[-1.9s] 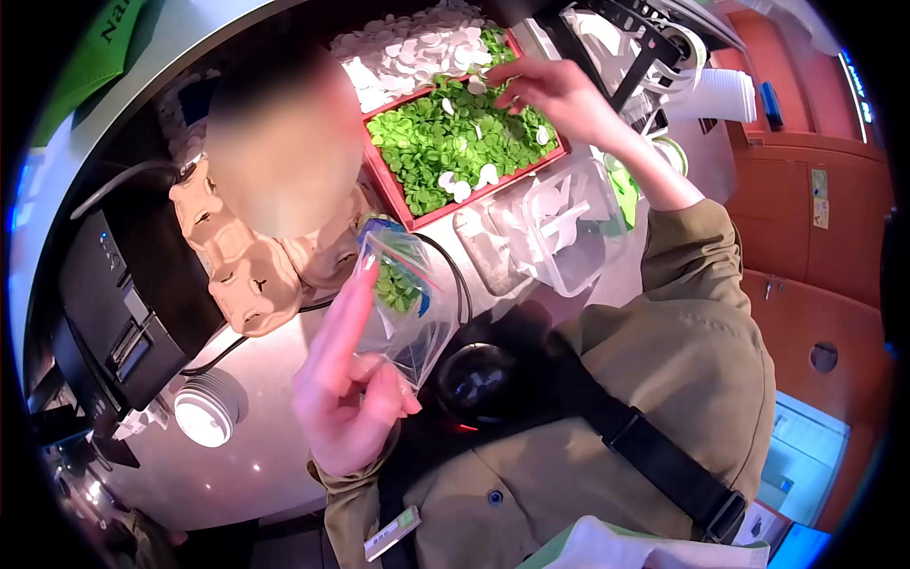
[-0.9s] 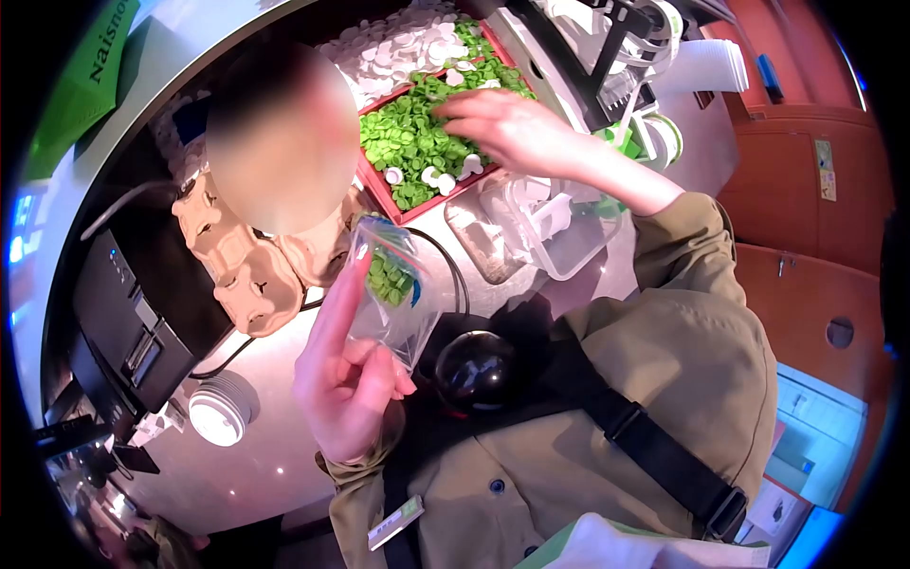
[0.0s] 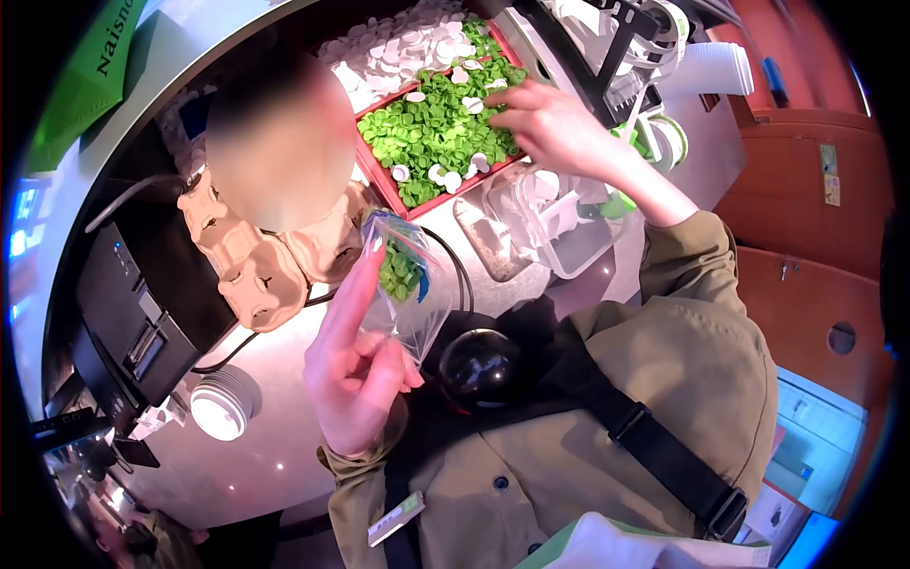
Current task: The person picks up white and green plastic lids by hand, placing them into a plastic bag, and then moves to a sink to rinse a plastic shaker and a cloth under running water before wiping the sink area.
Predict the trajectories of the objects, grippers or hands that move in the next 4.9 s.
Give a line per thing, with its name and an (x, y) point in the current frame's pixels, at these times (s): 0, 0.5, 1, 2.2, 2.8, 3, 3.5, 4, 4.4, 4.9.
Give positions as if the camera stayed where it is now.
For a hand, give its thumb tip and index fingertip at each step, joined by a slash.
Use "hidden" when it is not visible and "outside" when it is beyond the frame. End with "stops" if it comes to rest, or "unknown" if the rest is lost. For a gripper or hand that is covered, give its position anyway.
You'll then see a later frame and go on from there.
clear plastic zip bag with green lids: (407, 284) (402, 287) (407, 287) (386, 298) (388, 298) (389, 300) (392, 302) (391, 303) (389, 310) (392, 314)
left hand: (387, 345)/(361, 263) (381, 350)/(356, 264) (387, 344)/(357, 262) (365, 367)/(336, 276) (367, 370)/(344, 277) (367, 369)/(348, 279) (369, 371)/(350, 280) (370, 374)/(353, 283) (370, 376)/(355, 284) (371, 381)/(359, 289)
right hand: (523, 129)/(498, 118) (521, 103)/(491, 90) (507, 126)/(516, 113) (538, 52)/(507, 57) (476, 115)/(476, 105) (474, 105)/(478, 102) (510, 35)/(491, 57) (448, 73)/(461, 67) (489, 26)/(478, 44) (475, 42)/(477, 43)

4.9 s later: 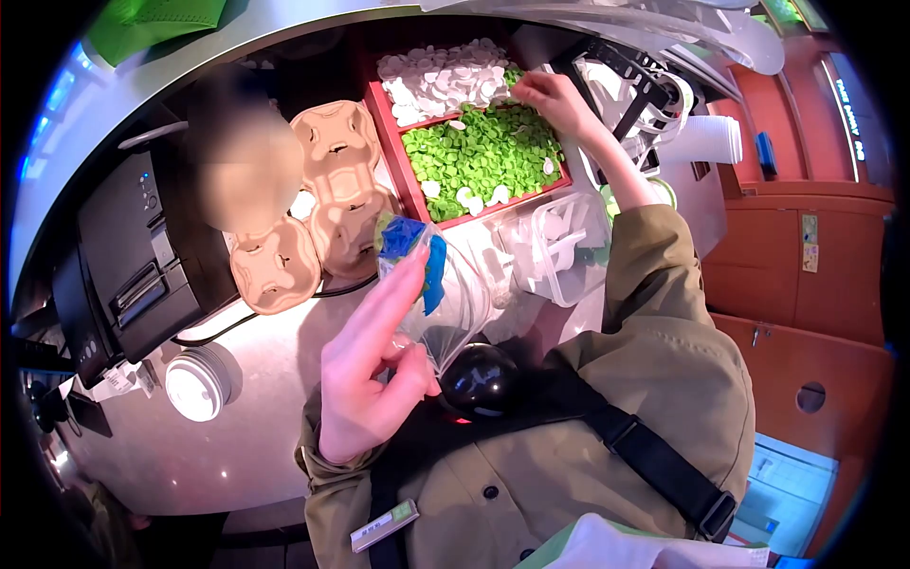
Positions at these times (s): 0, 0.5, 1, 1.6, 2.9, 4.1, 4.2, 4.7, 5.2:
clear plastic zip bag with green lids: (439, 292) (445, 291) (440, 286) (396, 278) (421, 281) (424, 282) (427, 282) stops
right hand: (517, 89)/(516, 90) (534, 130)/(525, 123) (523, 76)/(532, 90) outside outside/(424, 3) (450, 53)/(439, 58) (460, 53)/(446, 53) (482, 44)/(470, 41) (523, 78)/(515, 80)

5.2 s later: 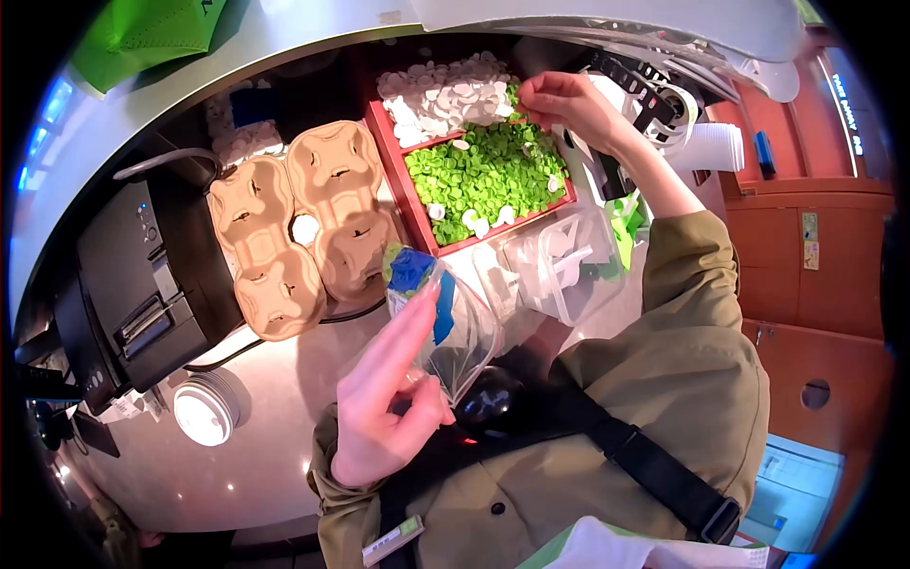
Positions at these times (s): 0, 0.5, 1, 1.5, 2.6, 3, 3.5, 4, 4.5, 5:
clear plastic zip bag with green lids: (444, 319) (447, 323) (449, 320) (445, 323) (444, 324) (453, 326) (444, 327) (412, 330) stops
left hand: (417, 387)/(429, 298) (416, 391)/(425, 301) (418, 389)/(425, 304) (415, 390)/(400, 305) (419, 384)/(395, 305) (421, 387)/(405, 303) (414, 394)/(404, 305) (389, 401)/(374, 308) stops
right hand: (528, 95)/(519, 98) (530, 142)/(520, 144) (530, 93)/(529, 85) (541, 104)/(537, 94) (541, 179)/(539, 170) (487, 174)/(479, 156) (460, 145)/(454, 136) (465, 172)/(456, 159) (480, 208)/(474, 196) (471, 102)/(465, 95)

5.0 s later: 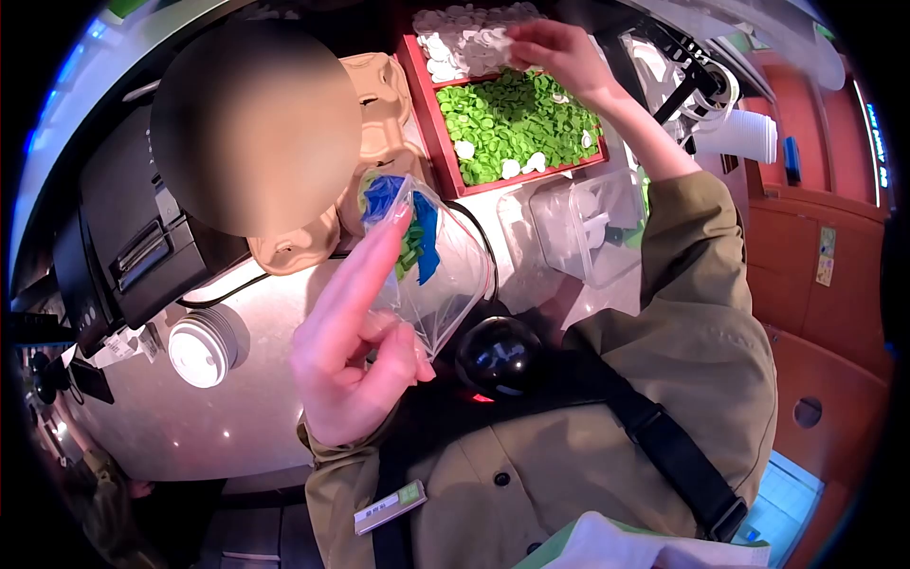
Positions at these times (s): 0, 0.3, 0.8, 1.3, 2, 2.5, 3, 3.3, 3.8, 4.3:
clear plastic zip bag with green lids: (429, 260) (436, 263) (429, 259) (424, 262) (438, 264) (433, 261) (424, 259) (417, 260) (422, 259) (407, 258)
small white plastic lid: (510, 168) (510, 168) (510, 168) (510, 168) (510, 168) (510, 168) (510, 168) (510, 168) (518, 158) (536, 43)
left hand: (395, 339)/(391, 232) (401, 334)/(381, 231) (402, 339)/(405, 231) (393, 341)/(389, 233) (405, 335)/(408, 230) (400, 340)/(401, 233) (386, 335)/(378, 231) (385, 331)/(369, 227) (390, 340)/(384, 230) (380, 340)/(371, 233)
right hand: (512, 44)/(506, 38) (477, 154)/(468, 140) (484, 158)/(466, 140) (522, 61)/(520, 43) (544, 175)/(550, 159) (535, 87)/(542, 81) (549, 149)/(553, 139) (526, 176)/(529, 169) (531, 159)/(533, 155) (536, 42)/(539, 54)

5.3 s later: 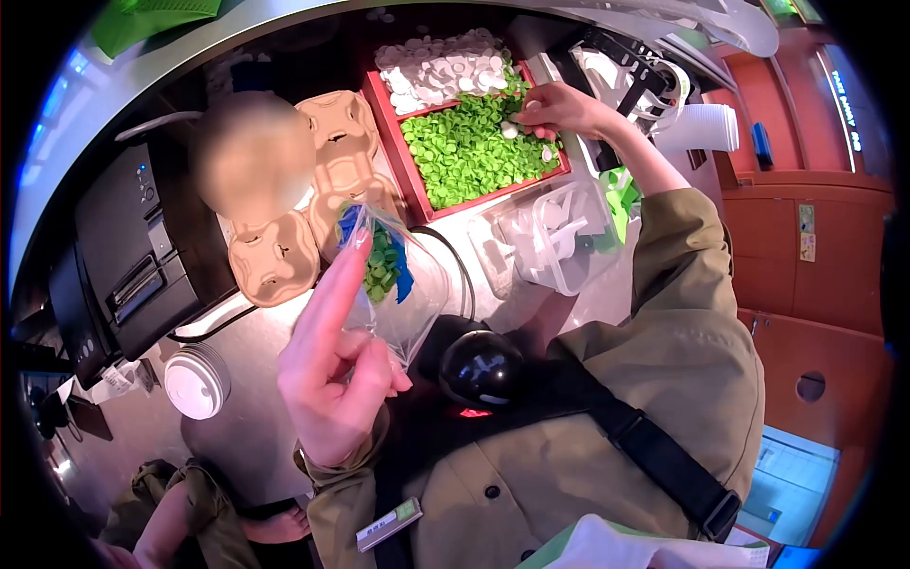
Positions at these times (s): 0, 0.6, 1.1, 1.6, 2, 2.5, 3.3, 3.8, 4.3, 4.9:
clear plastic zip bag with green lids: (390, 279) (394, 284) (395, 283) (400, 282) (401, 282) (411, 279) (406, 275) (403, 266) (397, 270) (395, 268)
left hand: (368, 356)/(356, 258) (370, 355)/(359, 260) (372, 353)/(361, 258) (377, 352)/(371, 256) (382, 354)/(373, 255) (386, 357)/(375, 255) (385, 346)/(363, 249) (375, 341)/(345, 243) stops
right hand: (519, 119)/(527, 127) (510, 136)/(514, 132) (483, 72)/(492, 83) (529, 123)/(516, 115) (539, 113)/(539, 106) (546, 158)/(553, 151) (490, 153)/(490, 122) (556, 131)/(550, 122) (540, 102)/(545, 106) (482, 17)/(487, 5)

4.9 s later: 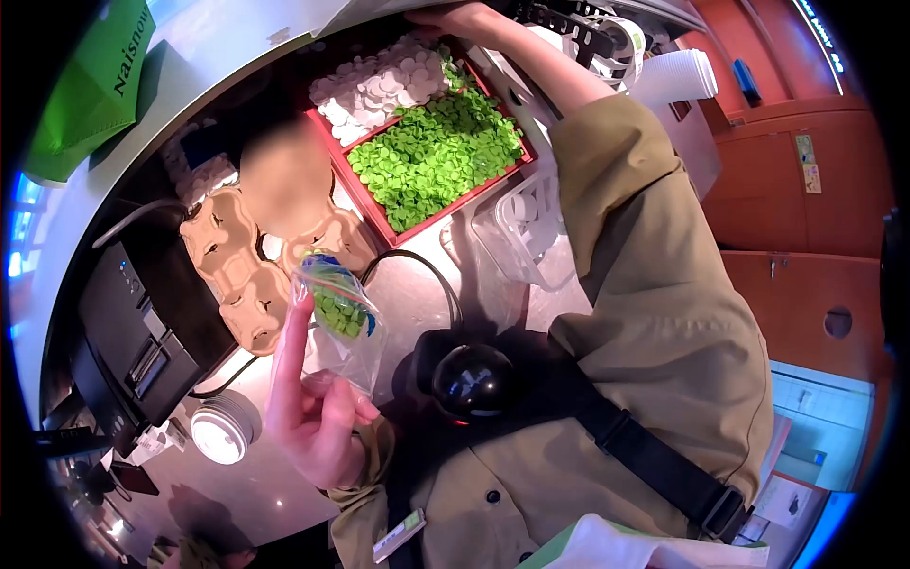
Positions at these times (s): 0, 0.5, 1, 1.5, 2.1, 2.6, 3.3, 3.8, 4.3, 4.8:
clear plastic zip bag with green lids: (343, 319) (344, 319) (335, 322) (317, 326) (309, 326) (328, 314) stops
left hand: (334, 389)/(293, 312) (338, 393)/(302, 310) (330, 395)/(296, 312) (318, 397)/(282, 314) (335, 398)/(300, 325) (345, 392)/(310, 316) stops
right hand: (406, 21)/(411, 6) (492, 169)/(485, 149) (476, 103)/(473, 107) (386, 19)/(406, 33) (369, 18)/(370, 14) (357, 25)/(357, 19) (363, 32)/(362, 23) (347, 35)/(345, 24) (344, 35)/(341, 23) (340, 40)/(337, 25)

